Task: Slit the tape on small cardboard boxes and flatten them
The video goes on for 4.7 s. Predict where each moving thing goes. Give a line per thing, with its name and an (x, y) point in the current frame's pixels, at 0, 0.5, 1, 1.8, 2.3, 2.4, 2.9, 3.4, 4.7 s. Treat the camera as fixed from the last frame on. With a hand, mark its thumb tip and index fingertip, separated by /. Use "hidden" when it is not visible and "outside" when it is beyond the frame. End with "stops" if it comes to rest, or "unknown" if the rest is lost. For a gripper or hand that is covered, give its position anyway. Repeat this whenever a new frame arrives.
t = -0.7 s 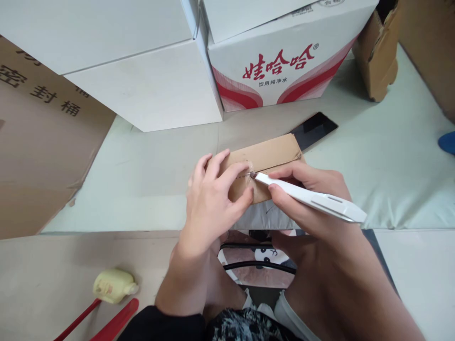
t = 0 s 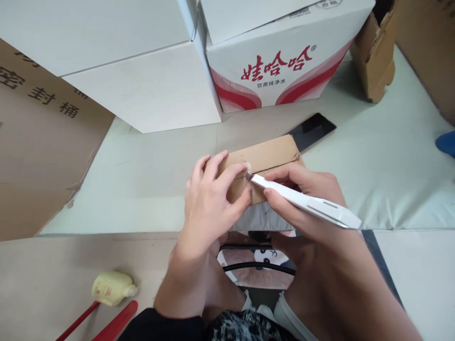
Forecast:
small brown cardboard box: (257, 170) (256, 171) (258, 175) (257, 175) (256, 174) (255, 174) (249, 175) (249, 174) (252, 170)
white utility knife: (306, 202) (314, 199) (383, 173) (300, 199) stops
left hand: (245, 186)/(245, 169) (245, 186)/(245, 170) (244, 188)/(245, 170) (245, 189)/(245, 170) (245, 188)/(246, 171) (245, 188)/(245, 171) (207, 169)/(199, 171) (186, 158)/(186, 168) (174, 162)/(206, 150)
right hand: (265, 191)/(261, 186) (275, 185)/(270, 182) (349, 157)/(348, 159) (295, 170)/(292, 163) (276, 180)/(271, 177) (278, 177)/(274, 173) (303, 168)/(297, 161) (301, 179)/(300, 178) unknown

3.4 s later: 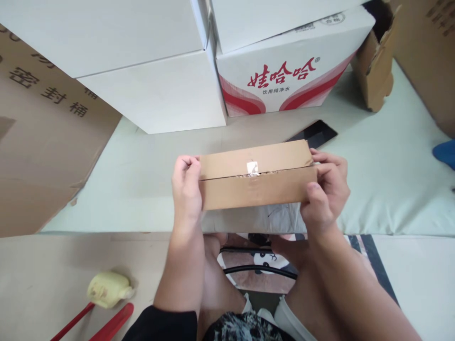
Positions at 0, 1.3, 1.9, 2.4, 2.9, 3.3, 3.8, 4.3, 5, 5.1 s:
left hand: (196, 159)/(195, 169) (187, 162)/(214, 152) unknown

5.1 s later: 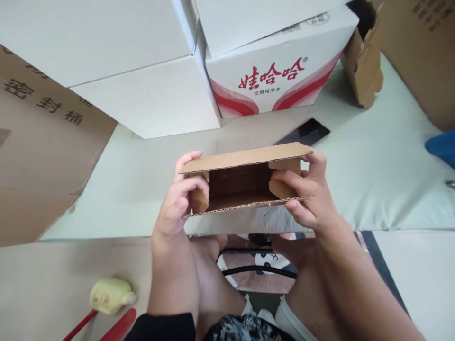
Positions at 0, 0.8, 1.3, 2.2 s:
small brown cardboard box: (247, 180) (244, 170) (228, 161) (235, 160)
left hand: (182, 202)/(205, 200) (164, 188)/(187, 192) (132, 183)/(165, 184) (155, 181)/(150, 186)
right hand: (280, 206)/(268, 180) (299, 195)/(299, 163) (307, 168)/(293, 147) (292, 163)/(283, 165)

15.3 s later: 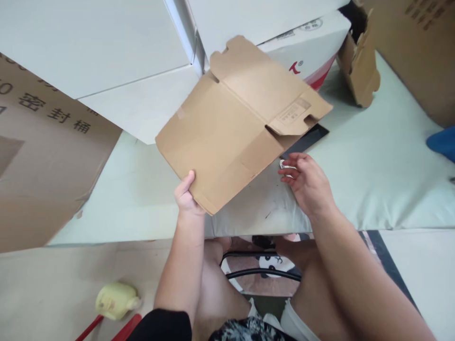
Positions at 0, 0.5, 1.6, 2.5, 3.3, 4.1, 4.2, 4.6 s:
small brown cardboard box: (235, 123) (252, 113) (341, 77) outside outside outside hidden hidden
left hand: (192, 169)/(198, 167) (213, 166)/(213, 162) (348, 156)/(322, 116) (421, 25)/(417, 24) (323, 120)/(290, 132) (155, 186)/(164, 200) (136, 193)/(149, 205) (116, 201)/(132, 211)
right hand: (295, 158)/(292, 158) (277, 162)/(271, 160) (300, 154)/(293, 126) (325, 149)/(326, 137) (324, 153)/(320, 142) (228, 190)/(227, 187) (211, 187)/(211, 183) (120, 174)/(109, 170)

